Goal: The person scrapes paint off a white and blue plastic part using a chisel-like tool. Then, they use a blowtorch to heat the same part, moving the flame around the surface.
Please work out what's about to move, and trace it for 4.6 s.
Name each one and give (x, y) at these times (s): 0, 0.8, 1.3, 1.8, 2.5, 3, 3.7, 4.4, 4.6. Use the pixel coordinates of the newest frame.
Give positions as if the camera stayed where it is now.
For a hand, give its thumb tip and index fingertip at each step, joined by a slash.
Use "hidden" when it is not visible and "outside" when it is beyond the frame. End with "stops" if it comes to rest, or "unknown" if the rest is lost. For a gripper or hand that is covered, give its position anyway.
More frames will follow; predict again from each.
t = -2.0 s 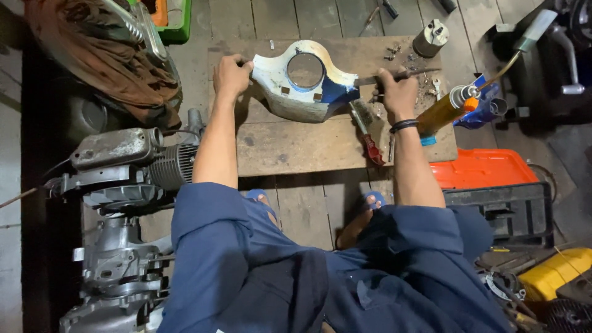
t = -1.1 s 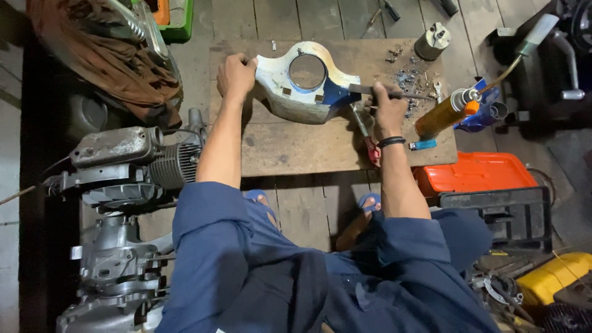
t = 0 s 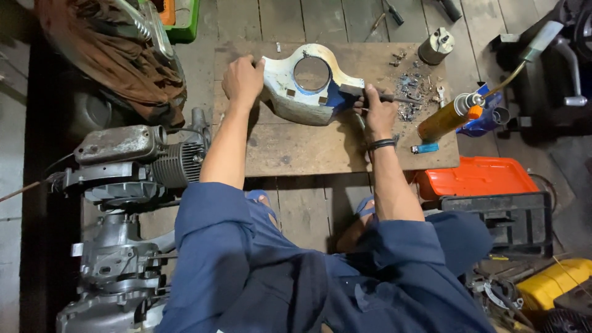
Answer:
flat metal chisel-like scraper: (380, 95) (373, 102) (368, 99) (367, 93) (359, 93) (356, 101) (351, 98) (355, 94) (352, 90)
right hand: (369, 85)/(369, 91) (367, 90)/(364, 94) (362, 87)/(359, 91) (362, 79)/(353, 89) (354, 80)/(354, 80) (350, 89)/(351, 85) (344, 85)/(348, 76) (349, 79)/(350, 74) (342, 72)/(342, 68)

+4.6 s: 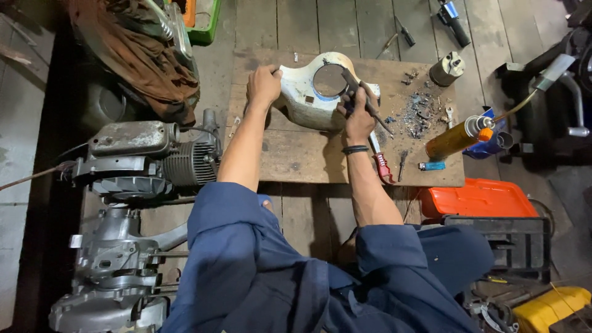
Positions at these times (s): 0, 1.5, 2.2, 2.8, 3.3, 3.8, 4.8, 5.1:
flat metal chisel-like scraper: (368, 104) (374, 97) (365, 96) (372, 92) (364, 88) (365, 87) (383, 87) (388, 75)
right hand: (360, 85)/(360, 81) (369, 82)/(369, 78) (355, 79)/(354, 77) (365, 76)/(364, 74) (354, 72)/(354, 71) (354, 71)/(354, 72) (383, 72)/(369, 79) (382, 62)/(371, 66)

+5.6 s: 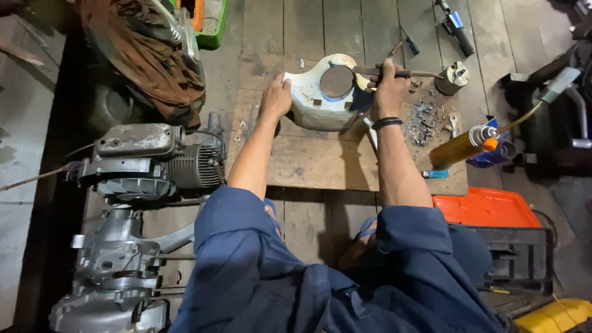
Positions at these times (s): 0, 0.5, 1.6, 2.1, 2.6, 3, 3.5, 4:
flat metal chisel-like scraper: (396, 73) (391, 67) (371, 98) (370, 115) (369, 114) (373, 111) stops
left hand: (286, 78)/(282, 73) (285, 79)/(282, 73) (286, 80)/(281, 75) (286, 79)/(282, 75) (283, 77)/(280, 77) (289, 66)/(282, 72) stops
right hand: (389, 60)/(378, 68) (384, 55)/(374, 66) (361, 82)/(365, 80) (362, 99)/(364, 99) (363, 96)/(364, 96) (362, 94)/(364, 93) (366, 102)/(366, 102) (368, 97)/(368, 97)

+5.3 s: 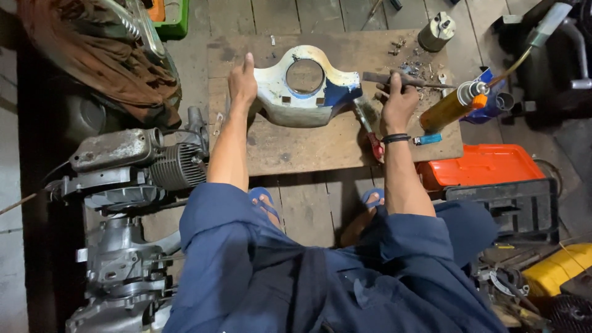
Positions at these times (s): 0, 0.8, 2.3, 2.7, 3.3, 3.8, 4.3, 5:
flat metal chisel-like scraper: (407, 81) (388, 87) (382, 95) (392, 92) (400, 91) (390, 94) (388, 94) (385, 94)
left hand: (248, 54)/(252, 78) (251, 50)/(249, 77) (250, 51)/(237, 54) (251, 51)/(245, 55) (250, 51)/(249, 52) (251, 50)/(253, 52) (252, 52)/(265, 68) (254, 52)/(251, 53)
right hand: (397, 73)/(390, 76) (374, 82)/(370, 90) (367, 92)/(367, 95) (374, 88)/(370, 93) (386, 85)/(386, 84) (372, 89)/(368, 93) stops

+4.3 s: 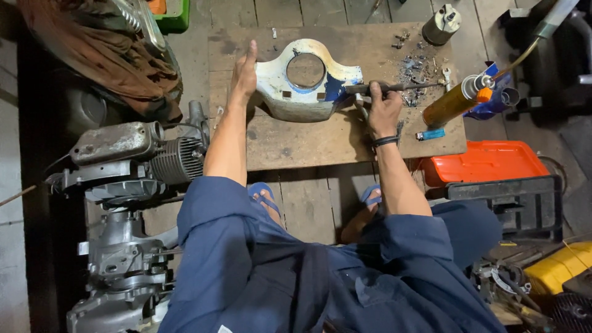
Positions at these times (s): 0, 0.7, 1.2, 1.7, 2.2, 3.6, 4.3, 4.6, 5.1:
flat metal chisel-like scraper: (391, 87) (389, 87) (381, 89) (385, 87) (395, 83) (380, 90) (455, 90) (448, 92) (400, 82)
left hand: (253, 44)/(266, 61) (255, 44)/(252, 46) (257, 45)/(256, 49) (257, 45)/(252, 48) (256, 46)/(253, 50) (258, 47)/(251, 50) (258, 48)/(259, 54) (260, 49)/(258, 57) (258, 51)/(254, 52)
right hand: (373, 83)/(370, 88) (373, 84)/(370, 86) (367, 85)/(361, 91) (369, 83)/(365, 88) (377, 78)/(374, 81) (365, 86)/(361, 92) (452, 82)/(443, 84) (440, 81)/(434, 83) (383, 76)/(381, 78)

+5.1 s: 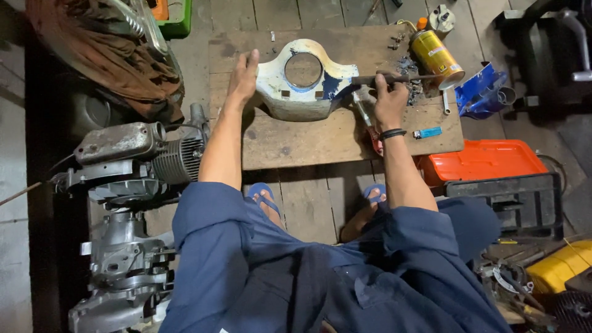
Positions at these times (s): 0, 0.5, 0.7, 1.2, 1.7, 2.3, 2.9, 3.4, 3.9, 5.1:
flat metal chisel-like scraper: (395, 79) (366, 90) (388, 81) (372, 90) (367, 90) (372, 91) (404, 73) (400, 78) (395, 80) (387, 86)
right hand: (379, 74)/(377, 76) (342, 93)/(342, 92) (372, 76)/(370, 80) (358, 87)/(356, 88) (351, 89)/(348, 89) (357, 85)/(353, 92) (387, 69)/(386, 68) (381, 73)/(381, 73) (377, 76)/(376, 76) (370, 81)/(369, 82)

